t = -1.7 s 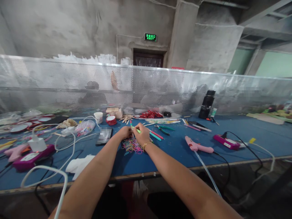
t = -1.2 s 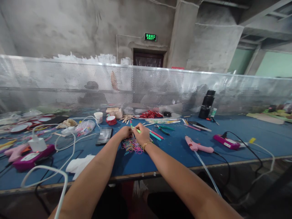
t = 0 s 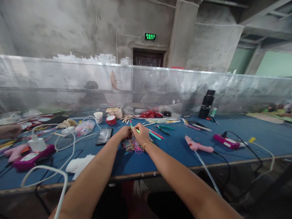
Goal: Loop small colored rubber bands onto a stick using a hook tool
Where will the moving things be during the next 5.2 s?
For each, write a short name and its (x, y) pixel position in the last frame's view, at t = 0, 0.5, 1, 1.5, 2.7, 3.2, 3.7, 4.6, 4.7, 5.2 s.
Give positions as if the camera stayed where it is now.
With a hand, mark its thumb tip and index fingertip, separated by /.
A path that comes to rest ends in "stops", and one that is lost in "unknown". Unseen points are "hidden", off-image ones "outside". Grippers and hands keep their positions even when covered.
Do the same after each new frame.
light green pen-shaped tool: (137, 130) (138, 130) (137, 130) (143, 127) (138, 130) (139, 129) (137, 130) stops
left hand: (134, 132)/(133, 133) (135, 132)/(133, 133) (134, 132)/(133, 133) (127, 125)/(129, 127) (135, 131)/(132, 132) stops
right hand: (135, 128)/(135, 130) (135, 128)/(136, 129) (135, 128)/(135, 129) (141, 124)/(141, 126) (135, 128)/(135, 130) (136, 127)/(136, 130) (135, 128)/(135, 130) (134, 127)/(134, 128) stops

